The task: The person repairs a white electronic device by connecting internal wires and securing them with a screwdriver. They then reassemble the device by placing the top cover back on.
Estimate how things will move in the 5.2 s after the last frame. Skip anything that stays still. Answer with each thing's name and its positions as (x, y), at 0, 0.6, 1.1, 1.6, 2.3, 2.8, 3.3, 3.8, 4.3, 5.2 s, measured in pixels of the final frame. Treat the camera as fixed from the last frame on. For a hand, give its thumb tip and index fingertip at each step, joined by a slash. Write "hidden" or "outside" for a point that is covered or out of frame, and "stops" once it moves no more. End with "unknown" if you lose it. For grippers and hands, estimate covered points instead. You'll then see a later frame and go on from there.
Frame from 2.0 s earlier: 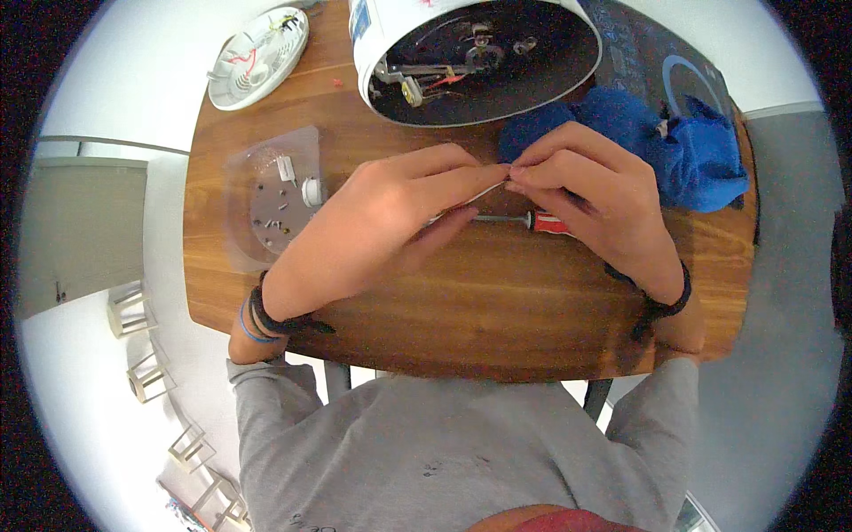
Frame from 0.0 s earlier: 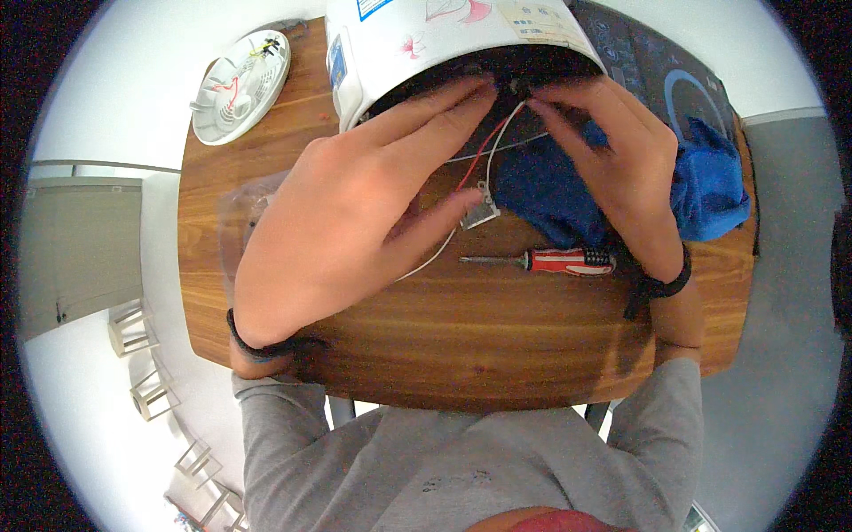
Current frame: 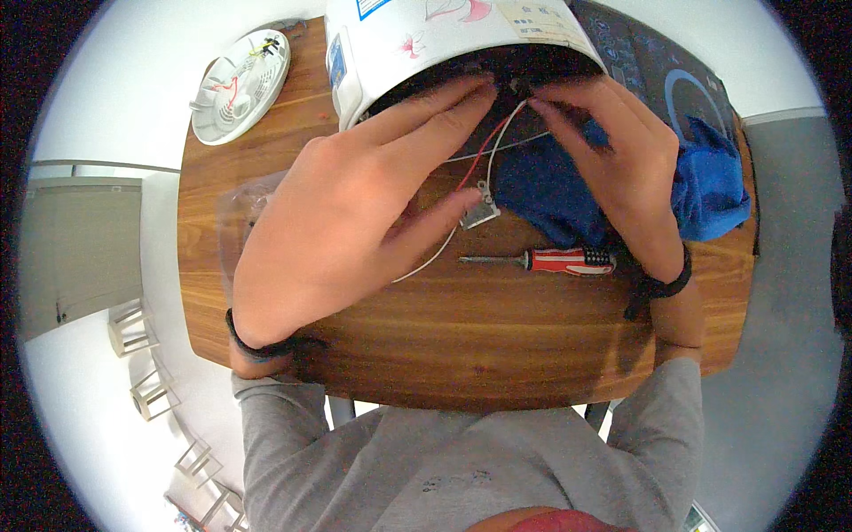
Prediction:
red and white wires with metal switch: (479, 207) (481, 207) (482, 211) (486, 212) (485, 209) (490, 196) (491, 175) (489, 176) (481, 182) (477, 183)
left hand: (461, 198)/(493, 95) (455, 211)/(494, 95) (468, 198)/(498, 94) (476, 189)/(505, 99) (511, 210)/(542, 116) (517, 189)/(542, 108) (515, 175)/(533, 93) (507, 177)/(527, 100) (501, 182)/(522, 122) (507, 177)/(519, 118)
right hand: (541, 112)/(546, 90) (545, 102)/(550, 82) (546, 102)/(540, 78) (542, 101)/(547, 78) (540, 98)/(548, 77) (542, 97)/(548, 78) (536, 102)/(545, 81) (539, 99)/(546, 80) (535, 97)/(547, 84) (535, 104)/(533, 79)

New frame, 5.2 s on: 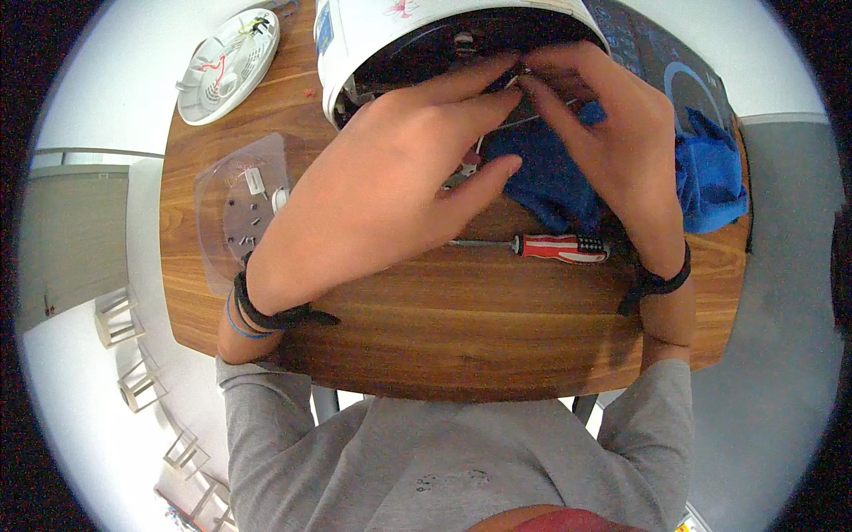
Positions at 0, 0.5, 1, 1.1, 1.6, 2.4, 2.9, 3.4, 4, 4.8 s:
red and white wires with metal switch: (467, 165) (474, 192) (474, 193) (473, 194) (472, 191) (470, 192) (469, 195) (461, 195) (470, 198) (461, 196)
left hand: (499, 159)/(515, 98) (491, 138)/(495, 101) (479, 126)/(487, 102) (480, 127)/(488, 102) (483, 126)/(495, 102) (478, 130)/(497, 105) (478, 133)/(508, 109) stops
right hand: (531, 86)/(530, 60) (524, 111)/(526, 91) (508, 127)/(515, 99) (509, 129)/(517, 104) (517, 131)/(529, 104) (527, 128)/(526, 98) (532, 127)/(530, 107) (527, 123)/(527, 106) (528, 124)/(528, 106) (529, 115)/(533, 94)

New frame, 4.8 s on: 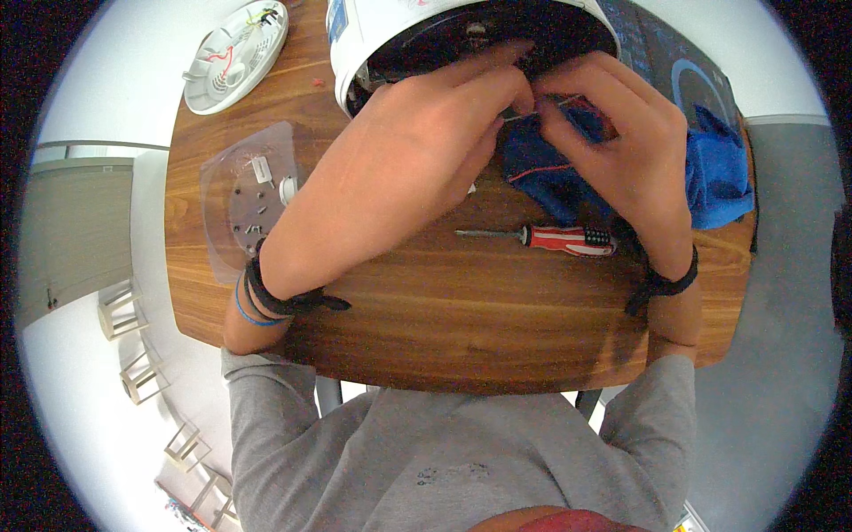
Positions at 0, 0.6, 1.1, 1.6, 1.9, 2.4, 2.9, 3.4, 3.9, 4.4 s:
red and white wires with metal switch: (473, 185) (470, 155) (473, 157) stops
left hand: (491, 128)/(521, 97) (509, 142)/(526, 99) (504, 146)/(532, 88) (509, 152)/(525, 90) (509, 147)/(538, 76) (507, 153)/(535, 73) (509, 156)/(537, 69) (505, 155)/(535, 70) (510, 149)/(528, 70) (504, 153)/(537, 65)
right hand: (540, 107)/(544, 86) (548, 84)/(558, 64) (550, 75)/(550, 58) (548, 73)/(549, 50) (547, 80)/(546, 61) (554, 68)/(553, 48) stops

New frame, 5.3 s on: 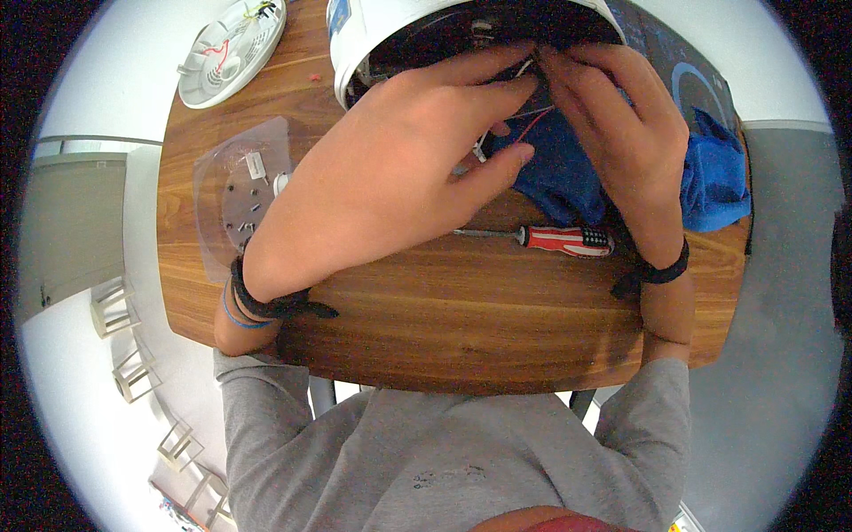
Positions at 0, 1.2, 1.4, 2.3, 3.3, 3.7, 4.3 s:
left hand: (507, 154)/(524, 82) (506, 157)/(527, 80) (507, 160)/(528, 84) (510, 164)/(529, 94) (504, 175)/(522, 120) (499, 176)/(513, 127) (513, 175)/(530, 135)
right hand: (560, 82)/(551, 54) (559, 76)/(555, 50) (555, 82)/(549, 56) (561, 78)/(550, 49) (560, 83)/(545, 51) (557, 80)/(548, 53) (615, 162)/(618, 141)

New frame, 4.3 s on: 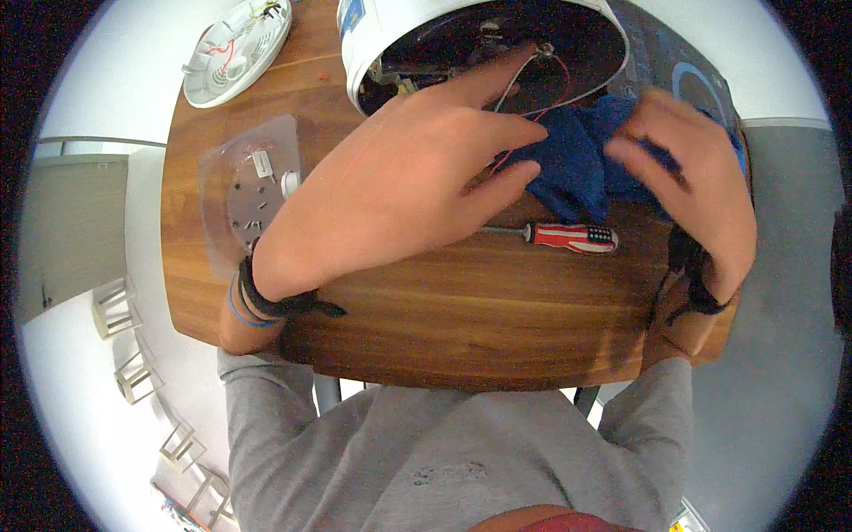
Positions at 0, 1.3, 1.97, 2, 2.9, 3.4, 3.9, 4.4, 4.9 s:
white floral rice cooker body: (482, 40) (482, 6) (488, 2) (489, 1) (489, 8) stops
red and white wires with metal switch: (493, 162) (486, 130) stops
stars-and-stripes screwdriver: (545, 234) (633, 135) (660, 117) (657, 119) (663, 138) (675, 132) (668, 131) (671, 128) (662, 123)
left hand: (520, 172)/(535, 133) (421, 114)/(435, 103) (453, 116)/(465, 105) (453, 117)/(464, 105) (437, 122)/(441, 117) (433, 126)/(438, 118) (436, 124)/(441, 115) (441, 115)/(472, 89) (435, 113)/(472, 83)
right hand: (617, 159)/(621, 138) (617, 160)/(622, 131) (644, 163)/(663, 138) (641, 171)/(662, 146) (653, 214)/(665, 225) (653, 210)/(672, 215) (648, 206)/(670, 221) (648, 196)/(676, 218) (653, 213)/(649, 199)

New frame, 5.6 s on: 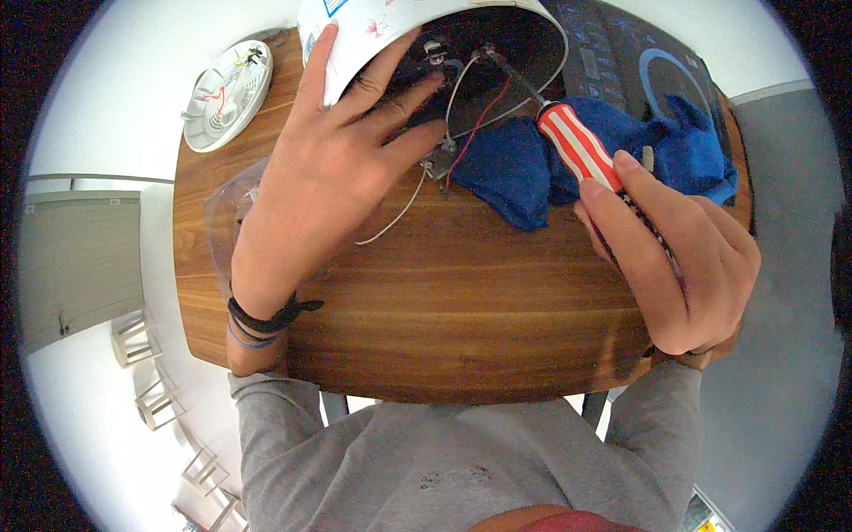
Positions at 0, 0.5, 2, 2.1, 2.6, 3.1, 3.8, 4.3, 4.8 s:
white floral rice cooker body: (431, 43) (433, 40) (424, 37) (424, 36) (415, 37) stops
stars-and-stripes screwdriver: (566, 133) (577, 127) (582, 113) (582, 111) (585, 101) (571, 102) stops
left hand: (390, 152)/(428, 125) (391, 153)/(429, 124) (401, 153)/(442, 121) (401, 153)/(442, 122) (400, 156)/(442, 122) (399, 161)/(442, 120) stops
right hand: (599, 221)/(594, 184) (598, 202)/(613, 154) (602, 175)/(635, 141) (602, 171)/(636, 138) (609, 145)/(647, 118) (596, 160)/(607, 129) (591, 154)/(609, 126) (591, 151)/(612, 124) (595, 149)/(610, 120)

